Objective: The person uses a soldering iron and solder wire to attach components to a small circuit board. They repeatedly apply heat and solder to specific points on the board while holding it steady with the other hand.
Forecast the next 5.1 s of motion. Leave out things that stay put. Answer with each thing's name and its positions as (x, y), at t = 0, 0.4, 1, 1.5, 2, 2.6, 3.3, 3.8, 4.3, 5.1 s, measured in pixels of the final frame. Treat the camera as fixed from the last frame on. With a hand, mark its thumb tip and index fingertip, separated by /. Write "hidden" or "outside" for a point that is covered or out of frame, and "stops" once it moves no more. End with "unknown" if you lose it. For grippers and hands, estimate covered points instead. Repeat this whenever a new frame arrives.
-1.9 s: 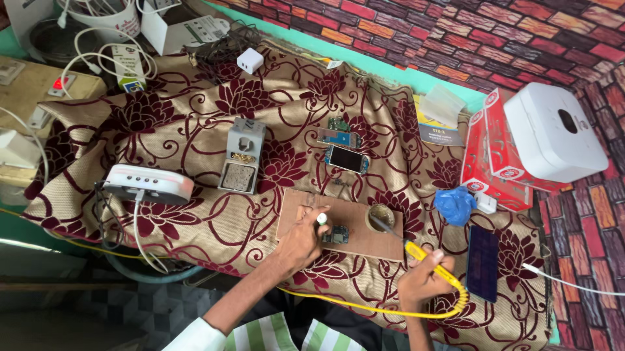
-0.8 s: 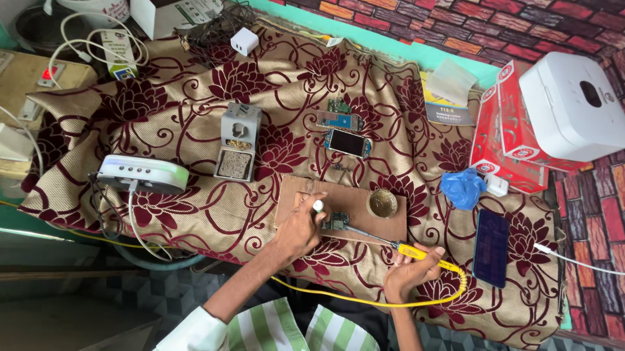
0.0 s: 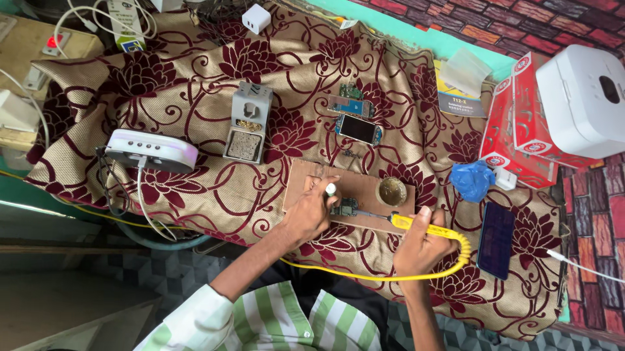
yellow soldering iron: (402, 222) (406, 244) (413, 235) (406, 243) (403, 245) (401, 249) (411, 250) (410, 242) (407, 229) (395, 214)
white-capped solder wire tube: (330, 191) (330, 193) (331, 189) (328, 189) (309, 178) (320, 179) (320, 180) (320, 182) (321, 185) (325, 191)
left hand: (330, 203)/(336, 180) (333, 200)/(337, 178) (329, 202)/(335, 174) (320, 205)/(330, 174) (316, 185)/(313, 165) (315, 197)/(322, 165) (315, 191)/(325, 166) (317, 197)/(324, 171) (316, 199)/(326, 174) (316, 203)/(331, 182)
right hand: (424, 212)/(415, 229) (444, 240)/(412, 247) (450, 231)/(423, 235) (426, 248)/(418, 250) (417, 258)/(415, 246) (417, 255)/(408, 254) (438, 254)/(419, 249) (434, 242)/(420, 246) (426, 220)/(419, 227) (399, 209)/(396, 208)

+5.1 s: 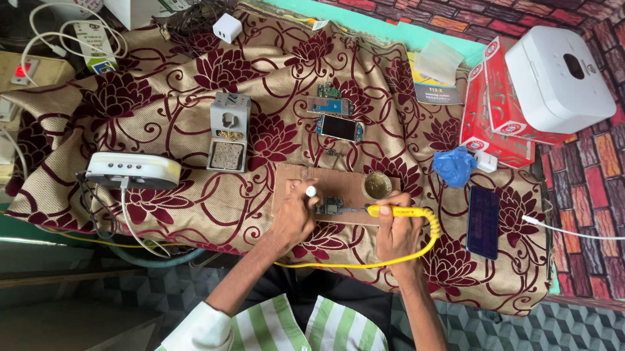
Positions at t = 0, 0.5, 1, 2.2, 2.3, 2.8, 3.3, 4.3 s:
yellow soldering iron: (379, 211) (380, 219) (412, 236) (410, 238) (411, 237) (403, 232) stops
small blue-green circuit board: (329, 206) (328, 206) (325, 207) (322, 216) (324, 216) (330, 209) stops
left hand: (303, 206)/(316, 184) (310, 202)/(313, 185) (310, 199)/(312, 176) (309, 202)/(309, 182) (310, 201)/(308, 182) (316, 202)/(316, 181) stops
right hand: (382, 205)/(379, 205) (386, 211)/(390, 229) (425, 235)/(422, 247) (439, 240)/(417, 238) (438, 237)/(417, 236) (430, 231)/(409, 230) stops

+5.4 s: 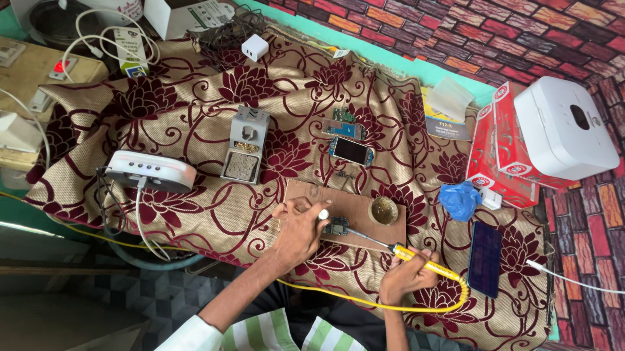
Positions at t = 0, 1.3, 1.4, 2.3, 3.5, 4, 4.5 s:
yellow soldering iron: (402, 253) (414, 253) (418, 256) (411, 251) (393, 243) (391, 235) (392, 237)
white-capped solder wire tube: (322, 215) (322, 214) (320, 216) (320, 212) (323, 215) (315, 205) (318, 208)
left hand: (328, 220)/(330, 204) (327, 222)/(328, 202) (326, 222)/(327, 203) (325, 218)/(327, 198) (327, 221)/(332, 200) (320, 214)/(322, 193) (322, 216)/(324, 200)
right hand: (425, 251)/(410, 253) (434, 251)/(421, 249) (435, 255)/(424, 254) (429, 250)/(418, 251) (409, 235)/(401, 243) (392, 226)/(392, 233) (397, 229)/(396, 240)

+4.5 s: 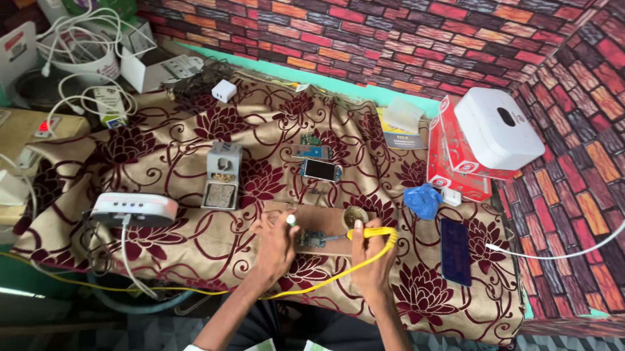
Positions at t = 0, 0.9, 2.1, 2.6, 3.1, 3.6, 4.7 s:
yellow soldering iron: (355, 234) (387, 257) (378, 251) (371, 247) (371, 256) (371, 250) (362, 237)
right hand: (358, 225)/(360, 237) (409, 258)/(393, 255) (396, 249)/(384, 251) (388, 243)/(379, 247) (390, 252)/(378, 255) (390, 242)/(380, 248) (374, 227)/(368, 235)

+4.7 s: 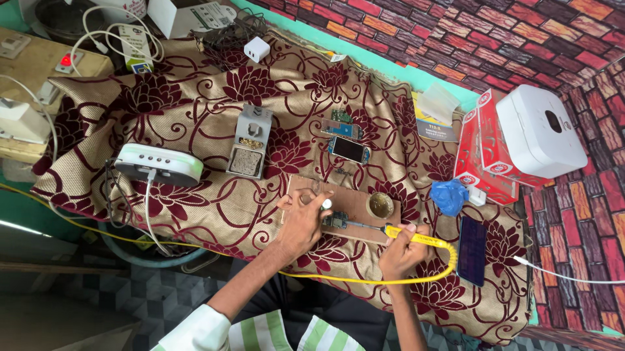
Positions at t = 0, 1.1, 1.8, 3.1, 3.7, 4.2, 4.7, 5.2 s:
yellow soldering iron: (394, 232) (384, 210) (390, 224) (411, 231) (442, 262) (404, 254) (398, 253) (393, 250)
right hand: (410, 224)/(401, 230) (389, 201)/(390, 210) (394, 212)/(396, 229) (418, 227)/(416, 238) (466, 263)/(444, 265) (426, 253)/(407, 253) (419, 251)/(399, 253) (412, 246)/(398, 251)

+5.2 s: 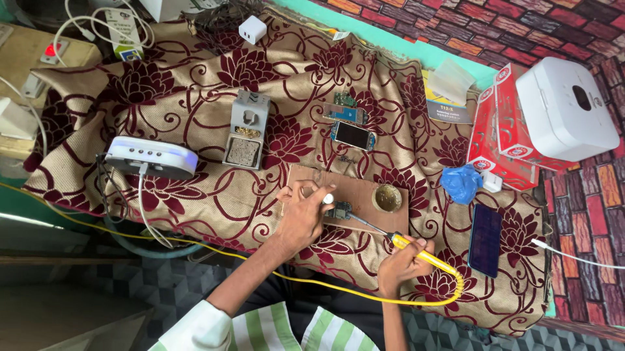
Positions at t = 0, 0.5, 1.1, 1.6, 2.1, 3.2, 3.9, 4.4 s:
yellow soldering iron: (400, 242) (385, 245) (385, 249) (390, 252) (390, 243) (412, 245) (408, 240) (401, 226)
right hand: (421, 238)/(406, 243) (394, 247)/(392, 241) (396, 245)/(394, 254) (407, 247)/(397, 253) (404, 237)/(397, 247) (437, 243)/(414, 243) (429, 235)/(410, 238) (415, 215)/(401, 222)

